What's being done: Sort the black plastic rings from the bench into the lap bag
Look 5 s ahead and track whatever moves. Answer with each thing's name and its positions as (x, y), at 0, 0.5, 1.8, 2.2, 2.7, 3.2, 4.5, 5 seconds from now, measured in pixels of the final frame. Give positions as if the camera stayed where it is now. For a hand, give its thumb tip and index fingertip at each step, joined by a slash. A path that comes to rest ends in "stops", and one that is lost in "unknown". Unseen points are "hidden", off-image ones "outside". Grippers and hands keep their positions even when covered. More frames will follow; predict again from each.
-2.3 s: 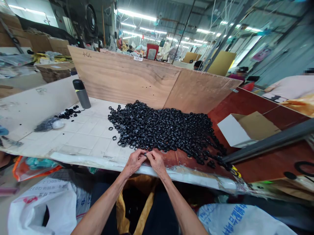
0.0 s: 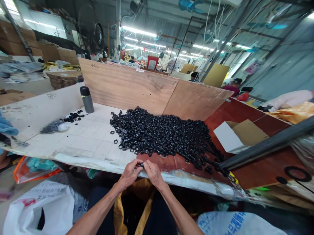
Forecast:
black plastic ring: hidden hidden (149, 153) (148, 154) (147, 155) (148, 156) (143, 165) (145, 167)
left hand: (142, 168)/(144, 164) (143, 154)/(145, 148) (147, 157)/(148, 154) (148, 158)/(149, 154) (148, 158)/(149, 155) (148, 158)/(150, 155) (144, 167)/(145, 165) (144, 169)/(146, 166)
right hand: (145, 163)/(145, 170) (150, 156)/(148, 151) (152, 154)/(152, 151) (150, 156)/(150, 153) (149, 155)/(149, 157) (150, 153)/(150, 160) (145, 166)/(144, 164) (148, 166)/(148, 168)

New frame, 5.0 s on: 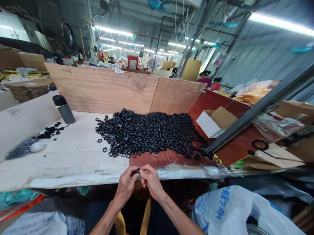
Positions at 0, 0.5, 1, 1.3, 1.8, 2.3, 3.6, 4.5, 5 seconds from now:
left hand: (138, 173)/(139, 169) (133, 174)/(135, 167) (134, 159)/(119, 146) (138, 161)/(123, 148) (131, 163)/(126, 153) (141, 165)/(139, 164) (135, 165)/(136, 157) (136, 164)/(137, 160) (137, 163)/(139, 160)
right hand: (141, 169)/(141, 171) (157, 163)/(157, 164) (156, 152)/(161, 146) (154, 152)/(155, 147) (152, 164)/(152, 162) (146, 165)/(145, 162) (144, 164)/(143, 162) (139, 162)/(138, 159) (139, 160)/(138, 158)

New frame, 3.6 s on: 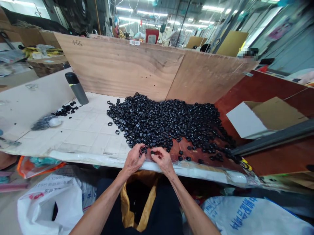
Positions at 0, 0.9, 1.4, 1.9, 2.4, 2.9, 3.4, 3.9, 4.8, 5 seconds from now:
left hand: (143, 154)/(145, 146) (144, 153)/(146, 149) (145, 153)/(148, 149) (144, 152)/(146, 148) (145, 154)/(147, 151) (147, 157)/(147, 152) (147, 152)/(149, 153) (148, 154)/(147, 149) (150, 155)/(150, 150) (149, 155)/(150, 151)
right hand: (153, 154)/(153, 152) (147, 152)/(147, 149) (148, 149)/(147, 147) (150, 149)/(148, 157) (147, 153)/(148, 152) (166, 152)/(169, 147) (164, 149)/(163, 146) (152, 152)/(151, 148) (152, 153)/(150, 149) (152, 153)/(152, 147)

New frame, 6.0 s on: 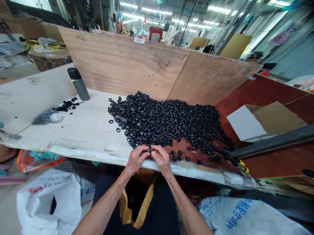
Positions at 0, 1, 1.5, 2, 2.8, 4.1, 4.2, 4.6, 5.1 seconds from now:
black plastic ring: (150, 150) (149, 151) (148, 168) (145, 177) (143, 185) hidden hidden hidden hidden
left hand: (149, 153)/(150, 149) (149, 154)/(151, 152) (147, 169)/(149, 169) (144, 179)/(146, 178) (141, 189)/(145, 185) (129, 191)/(127, 179) (132, 193)/(132, 182) (140, 150)/(141, 147) (144, 148)/(145, 149)
right hand: (153, 151)/(151, 147) (151, 153)/(149, 153) (149, 170)/(148, 170) (146, 173)/(145, 179) (145, 181)/(146, 190) unknown

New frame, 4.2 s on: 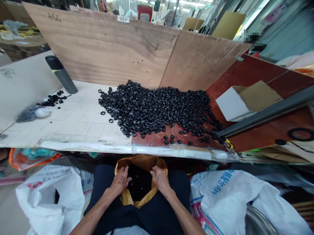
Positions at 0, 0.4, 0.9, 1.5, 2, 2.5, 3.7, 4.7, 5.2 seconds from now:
left hand: (130, 177)/(130, 168) (134, 138)/(134, 135) (138, 136)/(139, 137) (141, 136)/(142, 133) (142, 137)/(143, 134) (140, 136)/(140, 133) (141, 137)/(141, 136) (142, 136)/(145, 132) (143, 137)/(144, 133)
right hand: (151, 166)/(150, 166) (141, 136)/(140, 135) (144, 135)/(143, 133) (144, 134)/(144, 130) (144, 133)/(144, 139) (144, 135)/(144, 140) (148, 135)/(147, 133) (145, 135)/(145, 132) (145, 136)/(145, 132)

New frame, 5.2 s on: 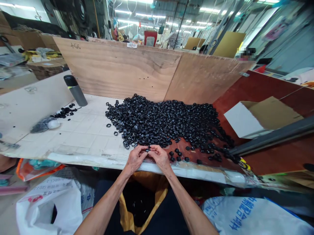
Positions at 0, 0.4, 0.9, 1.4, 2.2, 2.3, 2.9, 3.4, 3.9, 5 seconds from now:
black plastic ring: (148, 149) (148, 151) (146, 152) (146, 151) (146, 151) (146, 151) (145, 152) (147, 152) (146, 151) (149, 167)
left hand: (147, 153)/(149, 148) (147, 153)/(148, 149) (146, 154)/(148, 150) (145, 152)/(148, 149) (145, 153)/(148, 151) (146, 153)/(147, 150) (146, 154)/(148, 152) (145, 153)/(147, 151) (145, 152)/(147, 150) (148, 169)/(149, 165)
right hand: (149, 152)/(150, 147) (149, 153)/(148, 151) (149, 151)/(148, 156) (148, 153)/(145, 150) (149, 151)/(148, 148) (149, 152)/(147, 151) (148, 149)/(149, 155) (151, 150)/(151, 159) (148, 153)/(147, 151) (152, 170)/(149, 169)

